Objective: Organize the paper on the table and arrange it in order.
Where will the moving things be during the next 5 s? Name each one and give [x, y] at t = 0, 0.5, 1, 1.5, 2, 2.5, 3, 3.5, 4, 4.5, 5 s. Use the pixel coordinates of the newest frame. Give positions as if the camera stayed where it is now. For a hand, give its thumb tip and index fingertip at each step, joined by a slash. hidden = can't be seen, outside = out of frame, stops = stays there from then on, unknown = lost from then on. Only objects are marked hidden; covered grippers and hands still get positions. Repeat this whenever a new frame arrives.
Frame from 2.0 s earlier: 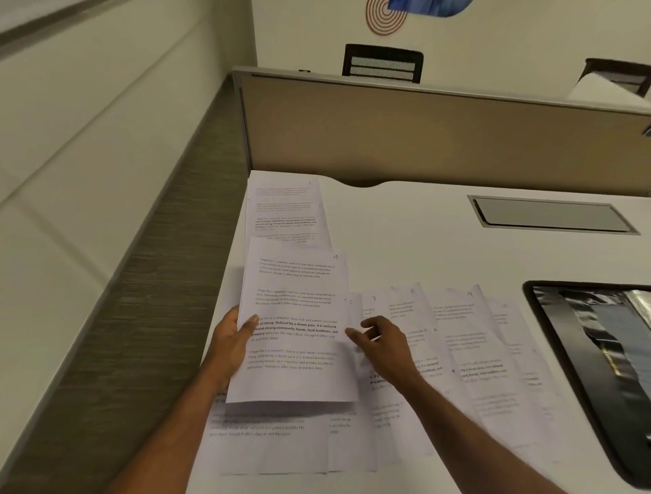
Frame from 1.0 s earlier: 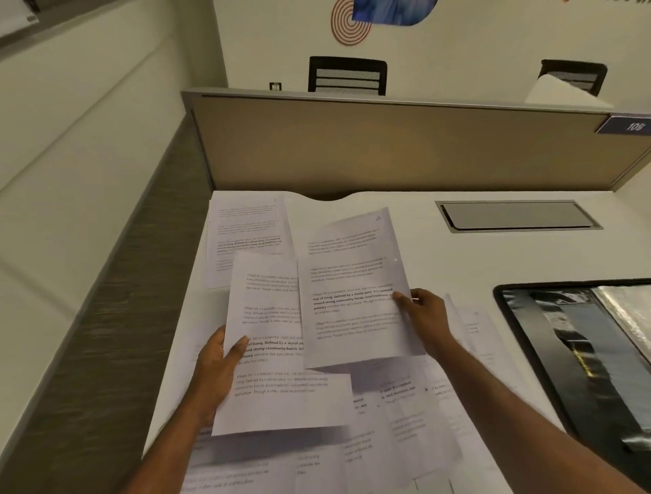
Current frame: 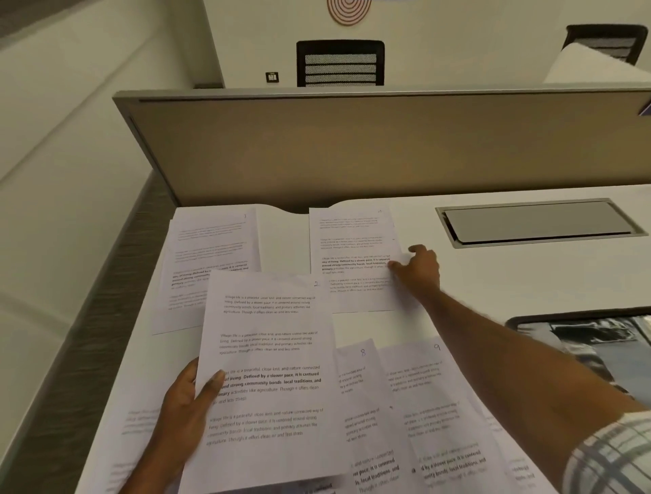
printed sheet numbered 2: [267, 379] [284, 358] [322, 320] [354, 242] [345, 238] [293, 254] [290, 264] stops
printed sheet numbered 3: hidden hidden [248, 358] [264, 359] [247, 368] [243, 363] [252, 358] [329, 319] [411, 285] [477, 258] [442, 257]
printed sheet numbered 4: [356, 259] [367, 249] stops
left hand: [223, 372]/[223, 354] [233, 354]/[237, 339] [231, 346]/[239, 332] [214, 354]/[220, 339] [198, 364]/[204, 348] [194, 361]/[198, 346] [205, 351]/[211, 337] [282, 311]/[289, 300] [355, 277]/[354, 269] [382, 288]/[353, 259] [385, 294]/[351, 263]
right hand: [390, 262]/[409, 252] [323, 368]/[339, 357] [367, 320]/[372, 333] [388, 245]/[390, 255] [373, 238]/[377, 246] [319, 261]/[323, 269] [340, 266]/[350, 274] [381, 338]/[384, 345] [458, 307]/[457, 311] [523, 268]/[519, 273] [477, 267]/[476, 274]

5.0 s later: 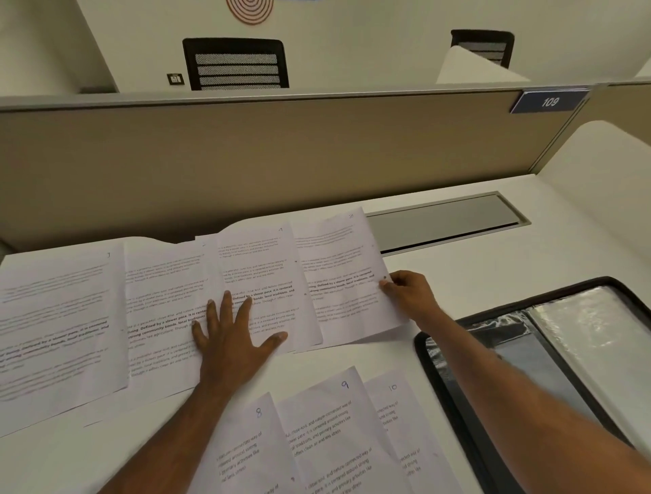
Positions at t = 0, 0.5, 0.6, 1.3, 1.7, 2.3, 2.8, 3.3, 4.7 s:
printed sheet numbered 3: [344, 277] [331, 285] [332, 285] [356, 247] [334, 249] [260, 300] stops
printed sheet numbered 4: [262, 287] [262, 287] [262, 287] [262, 287] [262, 287] hidden hidden [307, 333] [331, 290]
left hand: [283, 331]/[246, 297] [279, 338]/[243, 300] [279, 338]/[244, 301] [258, 336]/[216, 304] [248, 335]/[204, 309] [249, 333]/[215, 307] [256, 342]/[224, 312] [255, 342]/[225, 313] [249, 347]/[217, 312]
right hand: [382, 281]/[382, 289] [353, 300]/[370, 276] [352, 302]/[369, 277] [403, 254]/[402, 257] [380, 256]/[380, 262] [295, 308]/[299, 310] [292, 304]/[292, 298] [303, 301]/[311, 306] [345, 324]/[364, 292]

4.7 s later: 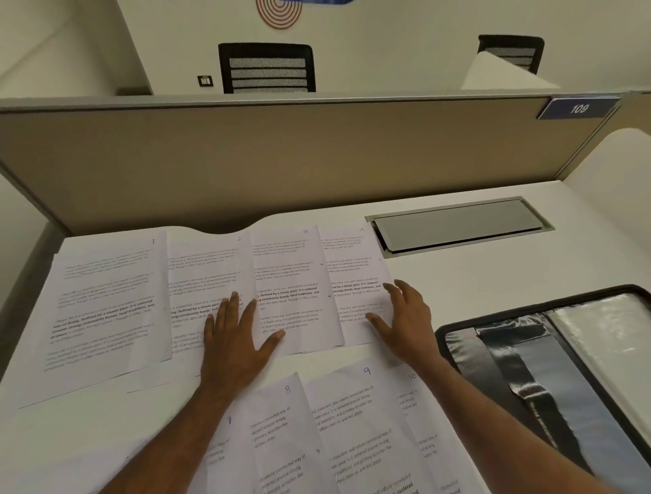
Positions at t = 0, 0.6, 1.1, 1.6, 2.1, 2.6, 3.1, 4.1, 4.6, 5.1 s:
printed sheet numbered 1: [106, 309] [106, 309] [106, 309] [106, 309] [106, 309] [106, 309] [106, 309] [111, 316] [165, 391] outside
left hand: [280, 330]/[250, 298] [242, 426]/[212, 364] outside/[157, 466] outside outside [41, 452]/[29, 401] [77, 395]/[75, 350] [50, 387]/[42, 357] [62, 450]/[69, 419] outside
right hand: [368, 315]/[387, 286] [348, 397]/[368, 339] outside/[347, 423] outside/[264, 458] outside/[172, 437] [100, 433]/[142, 378] [127, 356]/[165, 321] [152, 355]/[161, 344] [216, 480]/[219, 463] outside

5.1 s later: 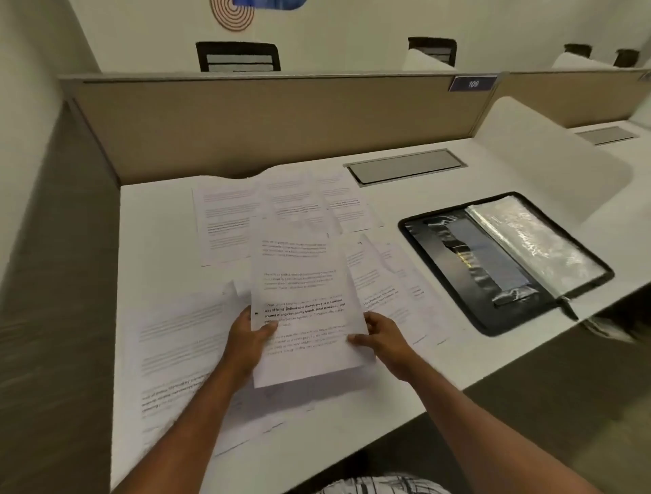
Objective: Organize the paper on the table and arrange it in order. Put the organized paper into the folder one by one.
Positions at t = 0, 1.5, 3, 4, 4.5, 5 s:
printed sheet numbered 1: [305, 300] [450, 289] [524, 227] [491, 156] [467, 149] [472, 150]
left hand: [275, 324]/[274, 307] [443, 305]/[439, 292] [490, 238]/[480, 234] [494, 222]/[483, 208] [487, 214]/[481, 209] [489, 208]/[484, 205]
right hand: [348, 338]/[351, 325] [486, 279]/[481, 278] [549, 224]/[540, 221] [511, 170]/[505, 166] [488, 169]/[485, 162] [494, 172]/[490, 166]

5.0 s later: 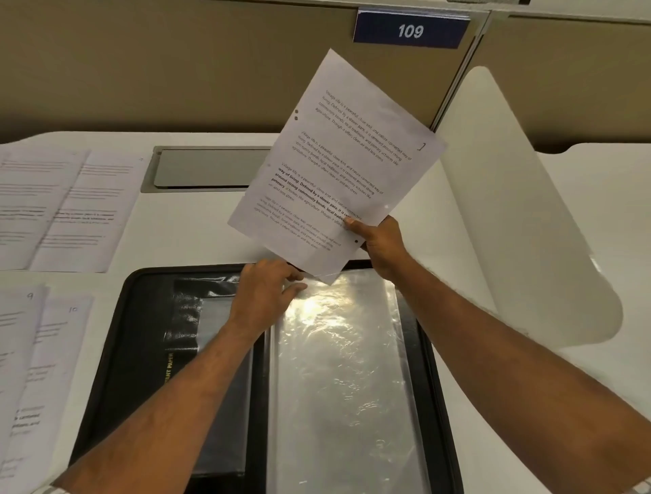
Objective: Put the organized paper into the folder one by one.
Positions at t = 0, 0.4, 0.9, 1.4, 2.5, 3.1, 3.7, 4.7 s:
printed sheet numbered 1: [335, 168] [343, 197] [371, 179] [356, 159] [352, 210] [367, 148] [358, 151] [347, 199]
left hand: [305, 288]/[298, 280] [299, 273]/[294, 273] [303, 277]/[300, 274] [309, 281]/[303, 277] [281, 272]/[287, 261] [295, 279]/[295, 280] [306, 284]/[304, 283] [302, 279]/[296, 270]
right hand: [345, 222]/[351, 206] [362, 234]/[362, 219] [382, 218]/[387, 202] [351, 216]/[362, 202] [374, 248]/[369, 229] [364, 205]/[373, 192] [354, 211]/[362, 197] [364, 242]/[365, 224]

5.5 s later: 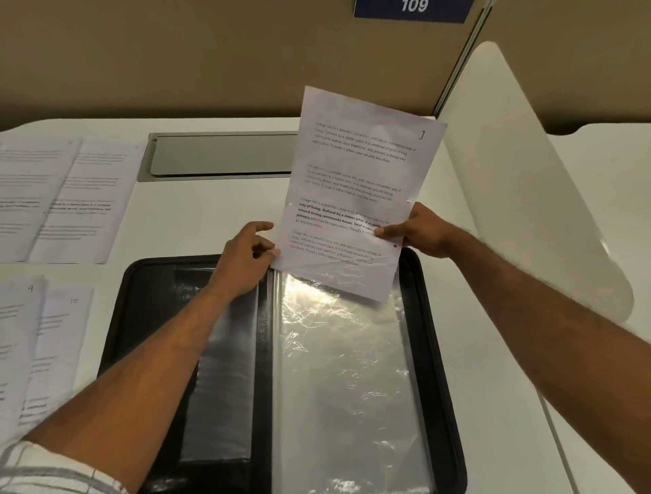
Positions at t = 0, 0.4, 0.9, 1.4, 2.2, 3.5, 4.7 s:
printed sheet numbered 1: [354, 194] [351, 200] [347, 203] [349, 203] [337, 201] [333, 241] [337, 319]
left hand: [276, 251]/[271, 226] [280, 255]/[275, 230] [286, 260]/[278, 235] [280, 264]/[272, 237] [284, 269]/[283, 266] [302, 275]/[297, 268] [312, 257]/[313, 261]
right hand: [377, 236]/[370, 214] [379, 236]/[371, 215] [375, 227]/[371, 212] [375, 222]/[372, 208] [364, 212]/[359, 204] [368, 239]/[364, 233] [366, 243]/[361, 236]

